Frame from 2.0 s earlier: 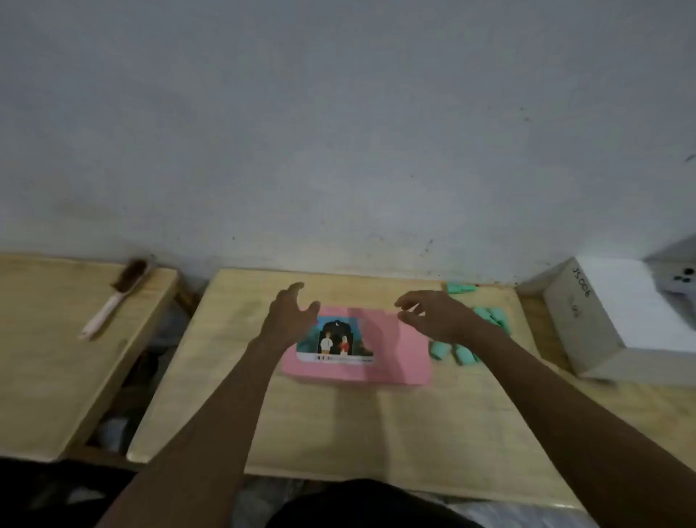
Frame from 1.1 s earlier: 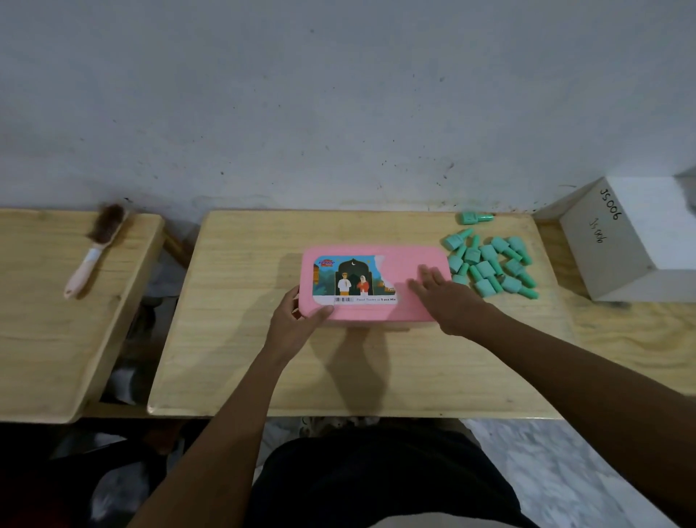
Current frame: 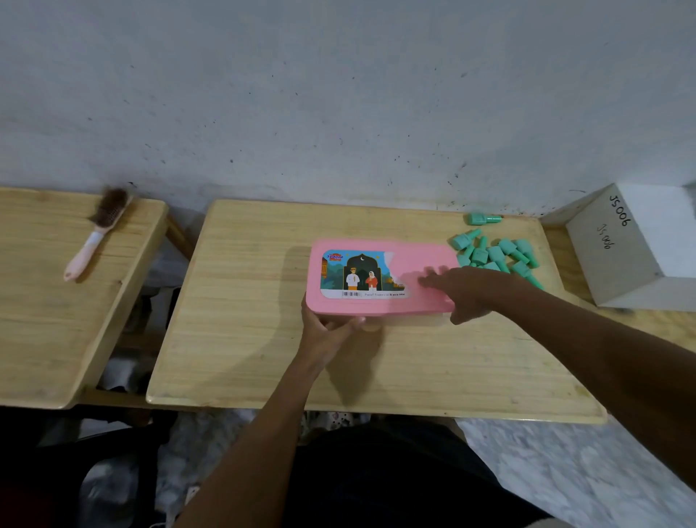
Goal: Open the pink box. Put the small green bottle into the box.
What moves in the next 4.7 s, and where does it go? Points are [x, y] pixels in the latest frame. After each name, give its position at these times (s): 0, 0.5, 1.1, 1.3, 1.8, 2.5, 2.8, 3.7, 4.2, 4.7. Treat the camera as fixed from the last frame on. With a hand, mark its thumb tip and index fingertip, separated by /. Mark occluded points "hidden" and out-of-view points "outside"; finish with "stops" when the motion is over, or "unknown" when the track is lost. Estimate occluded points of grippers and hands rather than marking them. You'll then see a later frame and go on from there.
pink box lid with picture label: [382, 278] [382, 278] [384, 276] [386, 263] [372, 215] [244, 246] [260, 302] stops
clear plastic box: [383, 317] [382, 313] [384, 309] [384, 296] [388, 291] [389, 287] [385, 287] stops
left hand: [366, 322]/[326, 291] [378, 320]/[322, 294] [379, 316]/[319, 293] [381, 315]/[315, 292] [333, 288]/[287, 272] [200, 261]/[209, 244] [219, 286]/[225, 283] [313, 282]/[316, 288] [315, 281]/[313, 279] [382, 298]/[388, 275]
right hand: [453, 315]/[417, 273] [451, 312]/[418, 269] [457, 304]/[421, 276] [459, 276]/[426, 259] [425, 218]/[418, 201] [316, 305]/[316, 263] [350, 320]/[339, 305] [456, 294]/[463, 271] [449, 290]/[459, 265] [408, 278]/[397, 275]

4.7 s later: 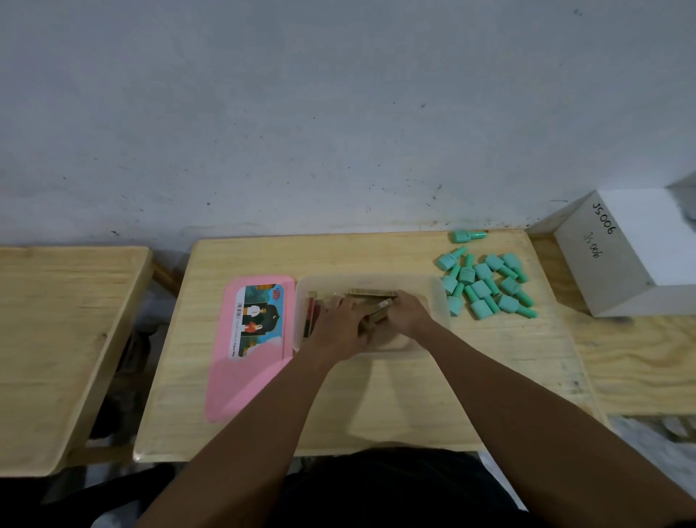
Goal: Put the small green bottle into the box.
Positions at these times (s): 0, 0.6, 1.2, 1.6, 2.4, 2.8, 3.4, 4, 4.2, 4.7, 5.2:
bunch of slim gold cartons: [352, 311] [344, 312] [327, 321] stops
small green bottle: [456, 302] [456, 302] hidden hidden [451, 265] [413, 269] [400, 281] [403, 290] stops
small green bottle: [484, 294] [484, 294] [484, 294] [484, 294] [497, 294] [462, 276] [423, 287] [422, 292] [422, 290] [423, 289] [429, 284]
left hand: [368, 331]/[373, 305] [354, 319]/[353, 316] [477, 294]/[465, 288] [463, 287]/[457, 287] [451, 251]/[447, 250] [409, 254]/[406, 256] [407, 277]/[402, 278] [411, 289]/[409, 285] [414, 289]/[410, 285] [413, 290]/[411, 290] [413, 285]/[406, 279]
right hand: [393, 307]/[383, 303] [401, 302]/[390, 290] [528, 331]/[518, 324] [500, 300]/[497, 304] [508, 284]/[510, 290] [481, 270]/[478, 287] [427, 279]/[437, 288] [425, 282]/[439, 283] [427, 277]/[439, 278] [429, 277]/[435, 277] [457, 275]/[461, 273]

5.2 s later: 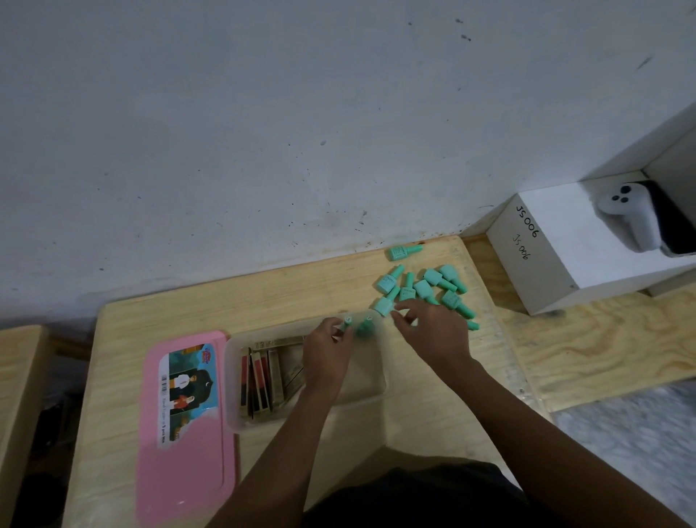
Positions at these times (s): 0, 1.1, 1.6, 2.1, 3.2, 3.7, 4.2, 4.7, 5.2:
small green bottle: hidden [420, 336] [423, 317] [347, 323] [350, 332] [350, 334] hidden hidden hidden
small green bottle: [471, 324] [457, 318] [460, 316] [392, 335] [366, 331] [367, 331] hidden hidden hidden
left hand: [351, 325]/[344, 317] [404, 324]/[406, 324] [418, 311]/[408, 314] [342, 318]/[338, 327] [359, 334]/[351, 337] [363, 335]/[352, 334] [404, 298]/[396, 291] [395, 297]/[383, 292] [391, 296]/[382, 289]
right hand: [394, 310]/[398, 304] [471, 327]/[470, 319] [488, 307]/[474, 318] [404, 324]/[401, 322] [370, 334]/[376, 326] [374, 331]/[376, 321] [452, 329]/[453, 322] [433, 302]/[436, 300] [441, 304]/[442, 309]

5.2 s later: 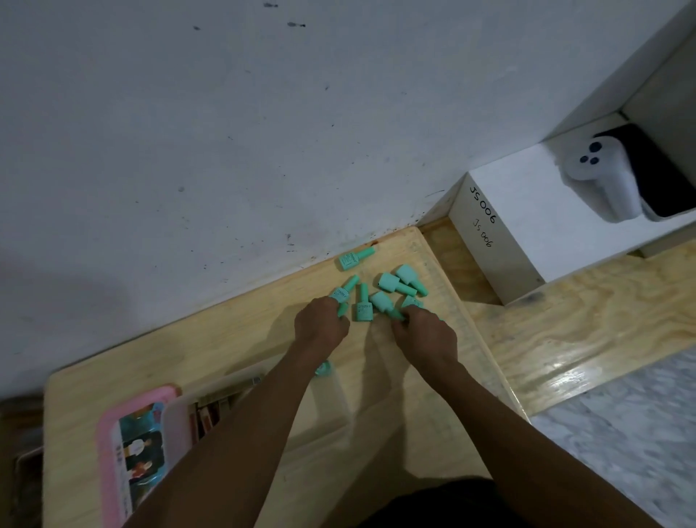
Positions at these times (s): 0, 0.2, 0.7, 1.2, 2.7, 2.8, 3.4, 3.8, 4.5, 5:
small green bottle: [340, 311] [339, 293] [302, 331] [287, 375] [305, 380] stops
small green bottle: [385, 305] [391, 310] [375, 332] [339, 369] [323, 378] stops
left hand: [344, 314]/[335, 306] [344, 294]/[340, 304] [303, 309]/[305, 323] [272, 361]/[280, 360] [303, 387]/[301, 373] [303, 388]/[301, 372] [302, 389]/[299, 375] [304, 386]/[293, 370] [375, 297]/[358, 291] [372, 293]/[365, 291]
right hand: [397, 317]/[401, 320] [408, 311]/[407, 313] [398, 316]/[393, 338] [355, 348]/[360, 372] [321, 381]/[329, 369] [322, 380]/[330, 370] [322, 382]/[327, 366] [404, 344]/[410, 333] [424, 318]/[429, 312] [431, 305]/[431, 299]

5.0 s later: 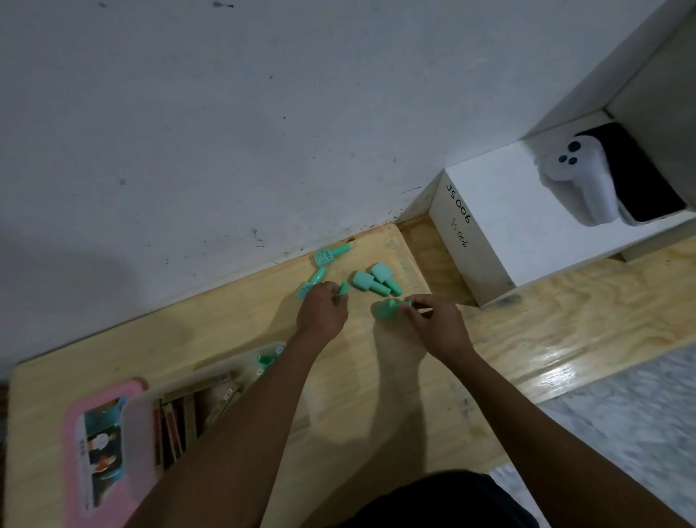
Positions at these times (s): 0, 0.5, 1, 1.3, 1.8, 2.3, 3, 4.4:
small green bottle: [341, 292] [277, 336] [237, 421] [251, 421] [265, 404] [268, 400] hidden [269, 403]
small green bottle: [393, 307] [335, 331] [283, 403] [287, 393] [287, 393] [288, 393] hidden [291, 393]
small green bottle: [310, 285] [310, 285] [310, 285] [310, 285] [310, 285] [310, 285] [310, 285] [295, 299]
small green bottle: [369, 282] [369, 282] [369, 282] [369, 282] [369, 282] [369, 282] [369, 282] [360, 316]
left hand: [345, 291]/[339, 289] [275, 324]/[269, 322] [238, 413]/[229, 412] [260, 422]/[249, 423] [274, 408]/[271, 404] [276, 406]/[274, 394] [275, 350]/[268, 338] [283, 289]/[293, 292]
right hand: [402, 305]/[404, 299] [351, 322]/[349, 305] [286, 406]/[283, 392] [294, 400]/[291, 387] [292, 395]/[289, 378] [294, 397]/[290, 377] [384, 354]/[384, 337] [367, 311]/[375, 308]

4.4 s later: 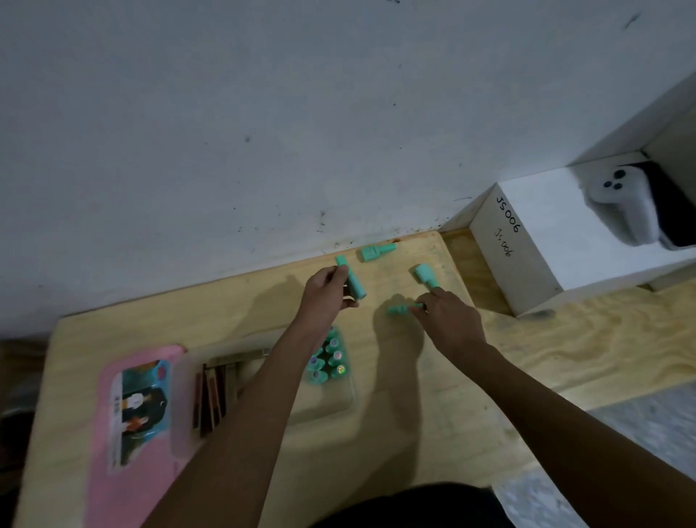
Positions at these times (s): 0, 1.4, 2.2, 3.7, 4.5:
small green bottle: [351, 281] [309, 396] [319, 388] stops
small green bottle: [403, 309] [334, 386] [337, 390] stops
left hand: [343, 268]/[351, 274] [308, 395]/[297, 401] [327, 396]/[323, 398] [379, 274]/[369, 251] [376, 261]/[373, 251]
right hand: [414, 303]/[419, 303] [327, 386]/[348, 381] [338, 386]/[341, 371] [435, 302]/[451, 288] [442, 275]/[445, 272]

